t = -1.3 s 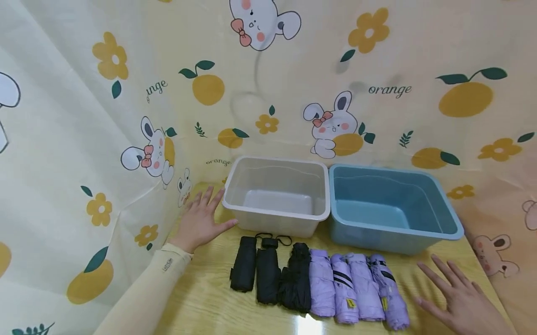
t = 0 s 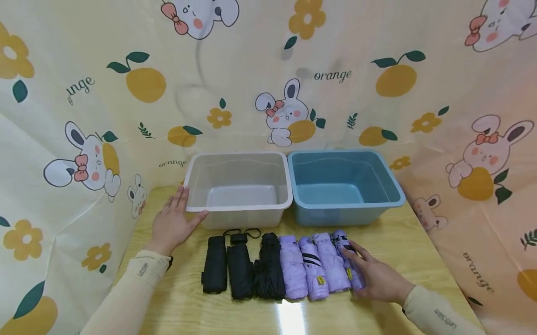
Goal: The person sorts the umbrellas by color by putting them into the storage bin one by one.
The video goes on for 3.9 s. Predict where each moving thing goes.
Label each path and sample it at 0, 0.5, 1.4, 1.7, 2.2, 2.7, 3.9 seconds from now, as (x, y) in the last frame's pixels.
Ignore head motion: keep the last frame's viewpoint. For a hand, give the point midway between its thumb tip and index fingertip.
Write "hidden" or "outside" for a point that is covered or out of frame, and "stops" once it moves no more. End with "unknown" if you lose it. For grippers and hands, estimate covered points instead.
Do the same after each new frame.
purple folded umbrella with black stripes and yellow tag: (350, 262) (349, 262) (356, 258) (361, 258) (373, 254) (375, 220) (323, 171)
right hand: (352, 271) (351, 271) (361, 269) (364, 268) (376, 266) (380, 233) (325, 176)

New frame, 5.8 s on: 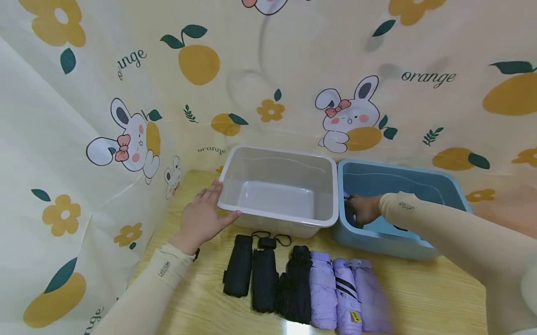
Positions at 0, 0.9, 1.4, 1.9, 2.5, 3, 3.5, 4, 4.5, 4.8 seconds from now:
right hand: (357, 225) (407, 236) (407, 305) (394, 316) (376, 310) (370, 308) stops

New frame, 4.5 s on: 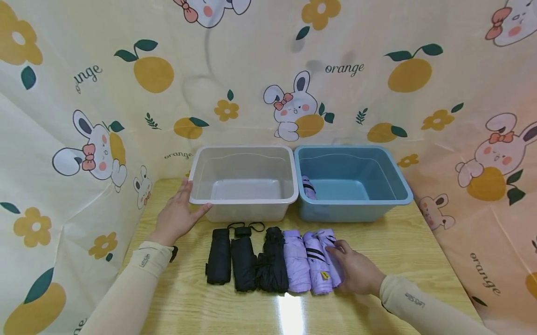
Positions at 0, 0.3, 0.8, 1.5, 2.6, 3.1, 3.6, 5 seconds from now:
smooth lavender folded umbrella: (332, 258) (333, 258) (333, 258) (341, 260) (362, 251) (366, 246) (372, 236) (346, 176)
right hand: (337, 265) (338, 266) (336, 266) (345, 268) (365, 263) (370, 259) (375, 250) (349, 185)

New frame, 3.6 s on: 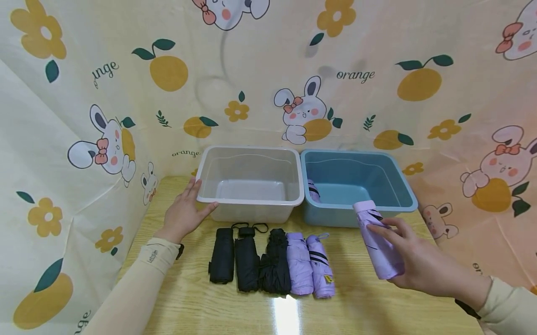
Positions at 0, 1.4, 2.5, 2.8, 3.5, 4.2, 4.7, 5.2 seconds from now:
smooth lavender folded umbrella: (378, 240) (354, 180) (335, 182) (330, 186) (324, 192) stops
right hand: (381, 254) (356, 189) (338, 189) (333, 193) (327, 197) (331, 196) (337, 181) (362, 210)

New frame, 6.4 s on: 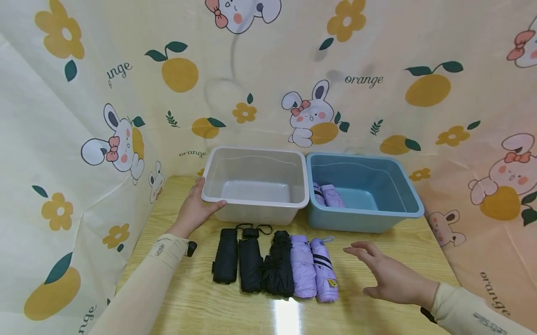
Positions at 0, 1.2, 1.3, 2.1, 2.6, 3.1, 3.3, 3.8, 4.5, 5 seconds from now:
right hand: (357, 270) (327, 277) stops

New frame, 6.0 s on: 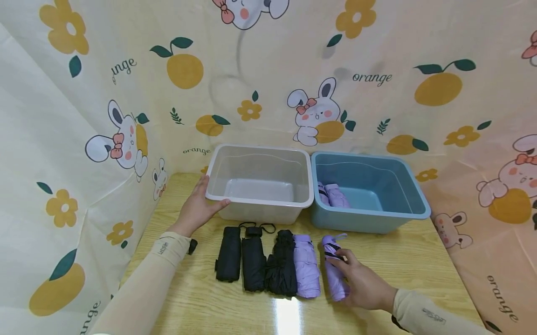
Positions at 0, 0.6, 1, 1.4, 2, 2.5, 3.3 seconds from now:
purple folded umbrella with black stripes and wrist loop: (336, 269) (352, 260) (370, 243) (381, 220) (382, 192) (379, 178) (366, 184)
right hand: (337, 279) (354, 273) (372, 257) (384, 233) (386, 206) (379, 187) (367, 193)

